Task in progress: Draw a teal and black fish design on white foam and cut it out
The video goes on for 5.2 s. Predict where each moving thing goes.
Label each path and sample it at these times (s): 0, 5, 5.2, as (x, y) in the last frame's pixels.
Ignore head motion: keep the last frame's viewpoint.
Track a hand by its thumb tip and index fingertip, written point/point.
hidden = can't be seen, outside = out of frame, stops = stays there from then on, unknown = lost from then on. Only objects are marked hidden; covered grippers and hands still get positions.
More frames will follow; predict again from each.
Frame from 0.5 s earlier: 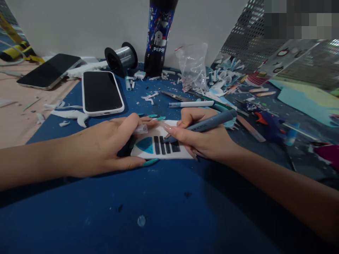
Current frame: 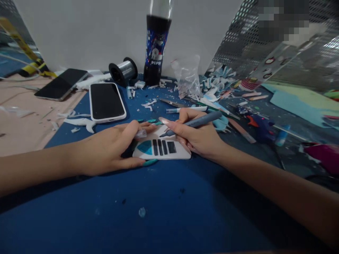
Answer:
smartphone in white case: (107, 102) (95, 103) (94, 103)
left hand: (140, 156)/(141, 140) (104, 95)/(96, 89) (105, 95)/(97, 88)
right hand: (163, 123)/(185, 133) (170, 114)/(188, 125) (173, 114)/(190, 126)

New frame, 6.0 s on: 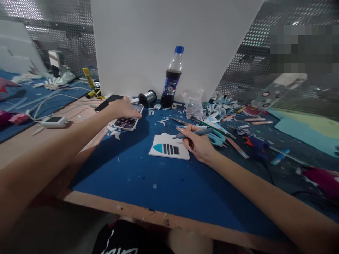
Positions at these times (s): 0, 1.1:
left hand: (133, 114)/(129, 108) (161, 160)/(151, 144)

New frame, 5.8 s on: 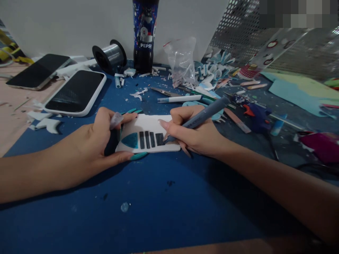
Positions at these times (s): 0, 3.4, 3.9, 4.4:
grey marker pen: (197, 120) (192, 120) (192, 121) (190, 110)
right hand: (160, 124)/(190, 134) (150, 126)/(181, 136) (151, 126)/(181, 138) (154, 105)/(185, 123)

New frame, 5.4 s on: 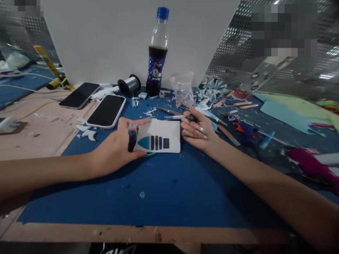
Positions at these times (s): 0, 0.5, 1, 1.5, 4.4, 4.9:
grey marker pen: (188, 117) (187, 120) (184, 135) (185, 136) stops
white foam piece with fish drawing: (159, 137) (159, 142) (158, 146) stops
left hand: (146, 148)/(131, 134) (149, 153)/(132, 135) (150, 156)/(134, 140) stops
right hand: (184, 105)/(193, 119) (187, 108)/(195, 123) (155, 136)/(177, 142) (156, 137)/(179, 146) (157, 140)/(180, 146) (157, 142)/(180, 147)

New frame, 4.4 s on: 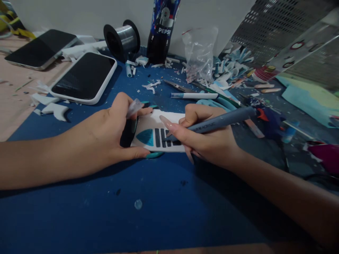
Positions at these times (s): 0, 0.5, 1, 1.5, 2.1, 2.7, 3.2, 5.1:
right hand: (163, 124)/(200, 137) (163, 128)/(200, 138) (163, 130)/(197, 140) (163, 132)/(196, 141) (163, 131)/(197, 140) (167, 123)/(200, 138) (165, 120)/(201, 131) (161, 124)/(200, 136)

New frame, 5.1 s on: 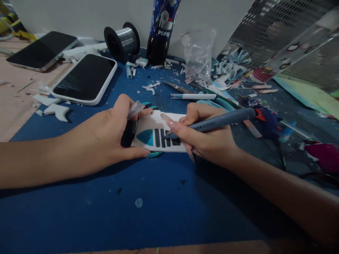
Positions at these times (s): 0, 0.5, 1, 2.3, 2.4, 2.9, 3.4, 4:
grey marker pen: (211, 123) (213, 117) (225, 101) (209, 115) (210, 114) (210, 119) (202, 119) (200, 120)
right hand: (161, 124)/(198, 136) (169, 113)/(200, 128) (196, 90)/(214, 115) (173, 114)/(202, 125) (172, 111)/(201, 124) (163, 121)/(195, 128) (160, 113)/(189, 132) (158, 117)/(190, 132)

